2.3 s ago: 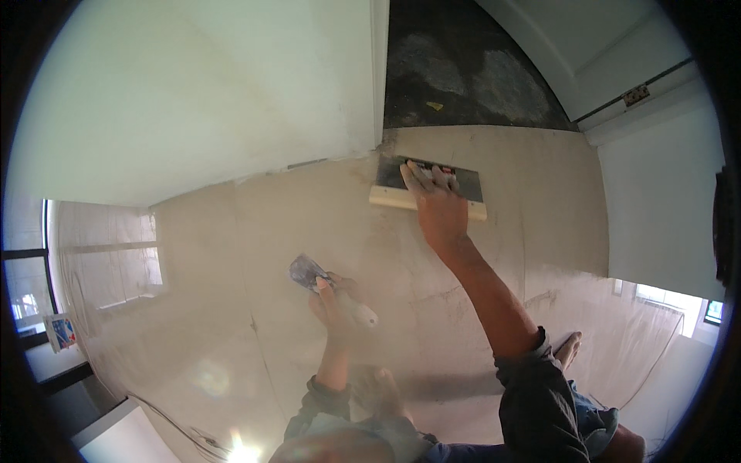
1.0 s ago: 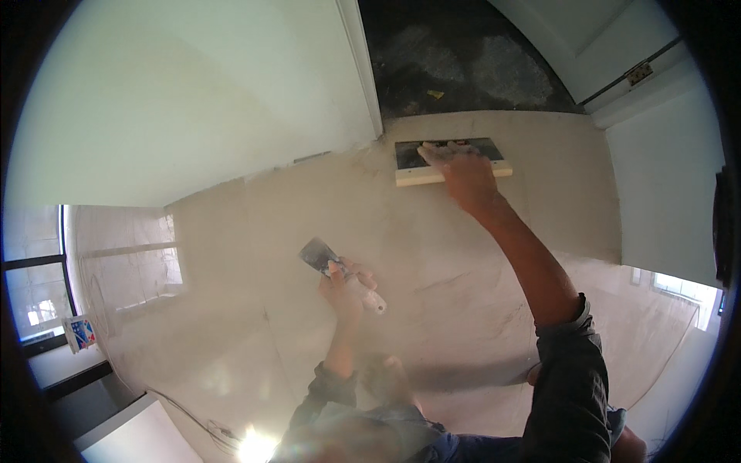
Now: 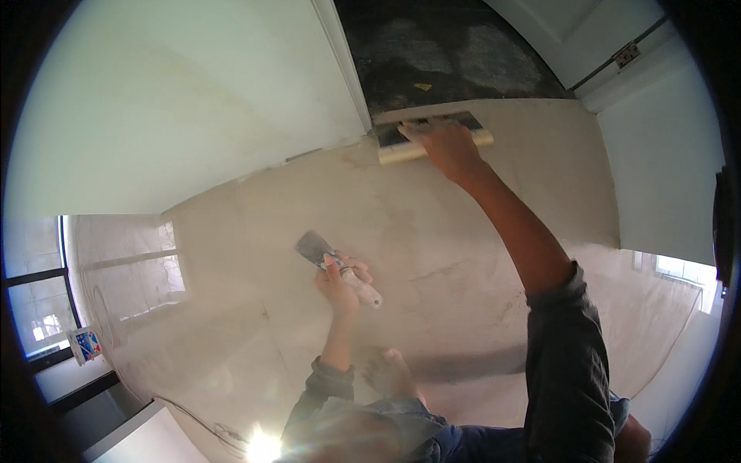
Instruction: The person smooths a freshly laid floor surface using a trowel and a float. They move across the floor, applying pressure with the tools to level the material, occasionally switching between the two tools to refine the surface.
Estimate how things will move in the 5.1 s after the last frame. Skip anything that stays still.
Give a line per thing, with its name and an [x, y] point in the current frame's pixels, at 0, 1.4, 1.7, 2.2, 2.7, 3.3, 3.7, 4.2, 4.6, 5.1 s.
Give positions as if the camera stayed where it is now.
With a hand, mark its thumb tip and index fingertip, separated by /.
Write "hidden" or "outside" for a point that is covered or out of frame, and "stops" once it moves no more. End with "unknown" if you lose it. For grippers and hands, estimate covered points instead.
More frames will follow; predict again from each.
wide steel scraper with wooden grip: [433, 137] [460, 136] [464, 227] [461, 206] [458, 172] [466, 133] [452, 146] [463, 236] [479, 318] [481, 296]
narrow putty knife with pale handle: [336, 266] [335, 273] [331, 276] [330, 274] [332, 276] [336, 270] [330, 274] [331, 272] [345, 253] [347, 254]
left hand: [323, 258]/[343, 260] [318, 265]/[341, 268] [312, 267]/[337, 270] [313, 268]/[336, 271] [314, 266]/[337, 268] [319, 262]/[342, 265] [314, 265]/[337, 264] [319, 264]/[335, 262] [348, 239]/[342, 238] [344, 236]/[339, 247]
right hand: [429, 140]/[402, 124] [457, 148]/[439, 131] [460, 220]/[439, 201] [453, 195]/[437, 175] [457, 177]/[448, 161] [456, 139]/[457, 137] [445, 145]/[449, 143] [463, 238]/[461, 219] [470, 328]/[462, 307] [475, 297]/[465, 278]

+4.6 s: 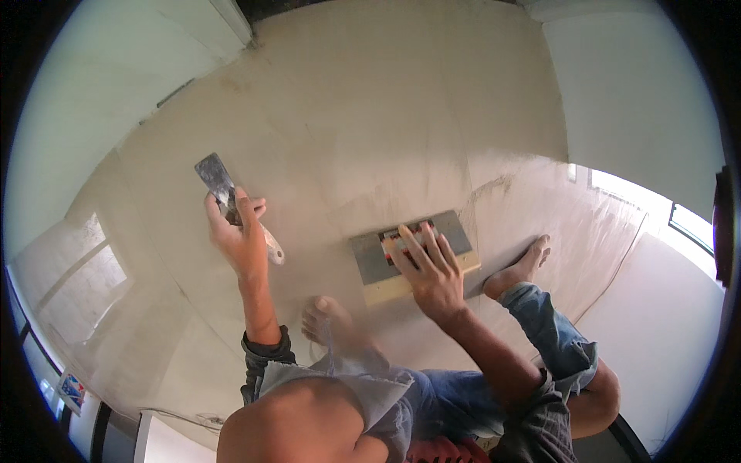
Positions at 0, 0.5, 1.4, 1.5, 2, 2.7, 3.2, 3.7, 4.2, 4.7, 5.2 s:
wide steel scraper with wooden grip: [415, 256] [414, 231] [421, 176] [402, 100] [396, 65] [397, 104] [388, 56] [629, 167] [519, 190] [419, 212] [398, 212]
narrow putty knife with pale handle: [236, 208] [241, 207] [255, 218] [255, 219] [253, 218] [251, 222] [239, 217] [232, 207] [225, 203] stops
left hand: [235, 191]/[230, 190] [231, 187]/[229, 201] [241, 194]/[237, 212] [243, 195]/[238, 213] [245, 197]/[240, 215] [247, 198]/[241, 216] [238, 185]/[244, 193] [222, 189]/[208, 184] [404, 209]/[435, 180] [382, 241]/[378, 181] [364, 239]/[374, 196]
right hand: [407, 269]/[393, 245] [406, 234]/[390, 212] [410, 165]/[392, 147] [400, 100]/[384, 82] [398, 79]/[383, 62] [401, 111]/[370, 83] [385, 79]/[381, 50] [627, 173]/[625, 130] [512, 196]/[516, 189] [395, 241]/[384, 209] [418, 223]/[416, 188]

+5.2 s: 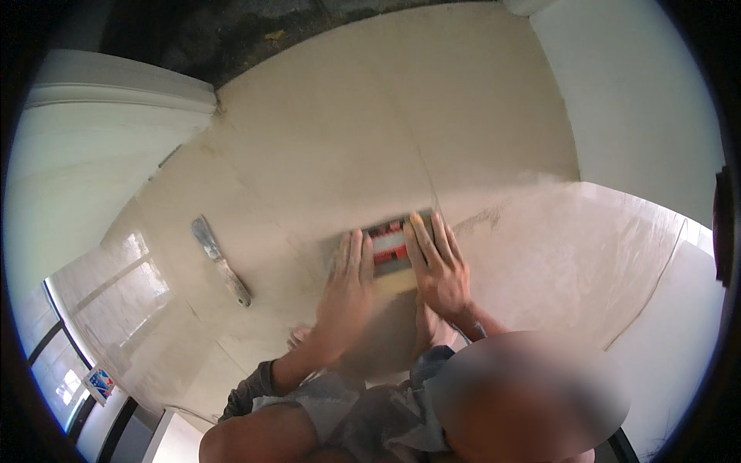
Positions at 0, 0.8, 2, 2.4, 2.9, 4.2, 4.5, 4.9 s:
wide steel scraper with wooden grip: [391, 252] [379, 210] [341, 124] [327, 79] [334, 97] [394, 257] [391, 244] [386, 235]
left hand: [359, 281]/[364, 239] [352, 244]/[360, 196] [309, 157]/[322, 110] [297, 113]/[309, 74] [299, 113]/[310, 73] [377, 280]/[387, 243] [369, 272]/[385, 233] [361, 261]/[380, 221]
right hand: [415, 262]/[410, 227] [411, 214]/[403, 183] [379, 120]/[365, 92] [380, 89]/[364, 72] [370, 74]/[353, 53] [425, 253]/[415, 224] [422, 244]/[412, 215] [420, 229]/[408, 200]

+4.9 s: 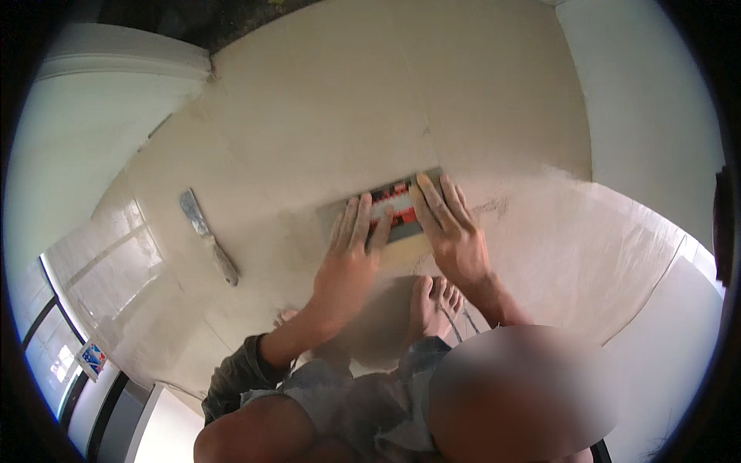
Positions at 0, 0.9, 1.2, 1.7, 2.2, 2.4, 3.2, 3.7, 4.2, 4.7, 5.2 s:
wide steel scraper with wooden grip: [389, 219] [343, 123] [373, 237] [370, 152] [371, 156] [358, 110] [346, 90] [228, 172] [185, 182] [226, 267] [243, 184]
narrow putty knife with pale handle: [208, 236] [208, 236] [208, 236] [208, 236] [208, 236] [208, 236] [196, 325] [234, 381] [258, 385] stops
left hand: [360, 245]/[384, 203] [313, 154]/[335, 113] [340, 268]/[350, 231] [236, 275]/[214, 256] [222, 290]/[200, 271] [233, 278]/[208, 260] [199, 321]/[203, 318] [228, 379]/[235, 370] [255, 386]/[265, 377] stops
right hand: [427, 216]/[417, 183] [392, 130]/[377, 85] [392, 243]/[368, 212] [382, 156]/[350, 131] [378, 154]/[352, 128] [376, 115]/[360, 86] [333, 128]/[361, 81] [240, 199]/[229, 145] [199, 209]/[177, 156] [248, 264]/[219, 254] [258, 168]/[226, 158]

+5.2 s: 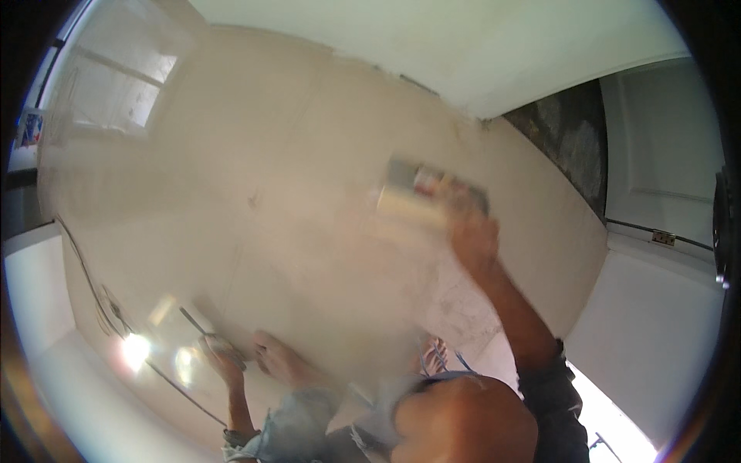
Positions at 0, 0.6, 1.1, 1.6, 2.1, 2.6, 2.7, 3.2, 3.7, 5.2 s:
wide steel scraper with wooden grip: [431, 194] [440, 187] [461, 130] [452, 165] [460, 126] [455, 155] [455, 127] [430, 149] [406, 101] [365, 85]
narrow putty knife with pale handle: [210, 336] [205, 332] [211, 320] [210, 325] [213, 321] [212, 323] [212, 324] [212, 325] [216, 324] [217, 328]
left hand: [206, 337]/[216, 335] [202, 332]/[212, 329] [203, 327]/[213, 325] [201, 320]/[213, 318] [206, 323]/[216, 322] [204, 324]/[214, 322] [206, 325]/[216, 323] [206, 324]/[216, 323] [213, 327]/[225, 327] [217, 330]/[228, 330]
right hand: [454, 199]/[443, 171] [460, 194]/[449, 162] [480, 163]/[471, 136] [475, 162]/[466, 140] [484, 156]/[475, 136] [475, 160]/[466, 132] [478, 153]/[469, 129] [451, 142]/[444, 129] [426, 113]/[424, 107] [386, 90]/[386, 91]

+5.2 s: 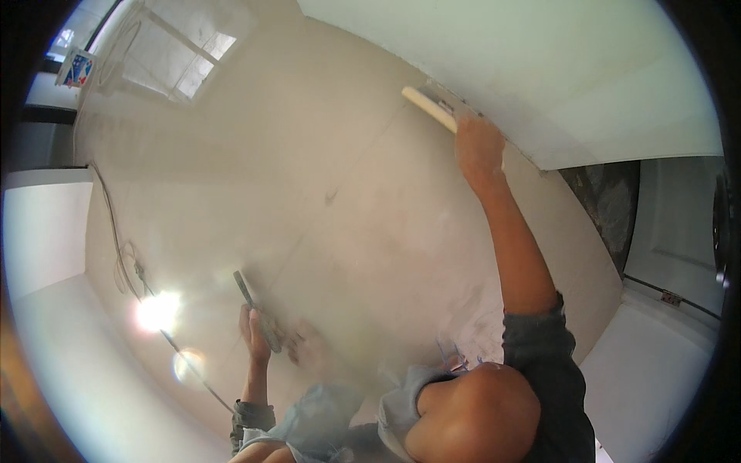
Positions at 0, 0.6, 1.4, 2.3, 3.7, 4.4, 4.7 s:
wide steel scraper with wooden grip: [448, 115] [452, 123] [452, 123] [427, 252] [468, 310] [451, 153] [420, 154]
right hand: [466, 124]/[465, 124] [469, 130]/[471, 133] [460, 135]/[460, 134] [442, 250]/[445, 226] [509, 312]/[517, 293] [419, 191]/[444, 158] [398, 184]/[426, 147]

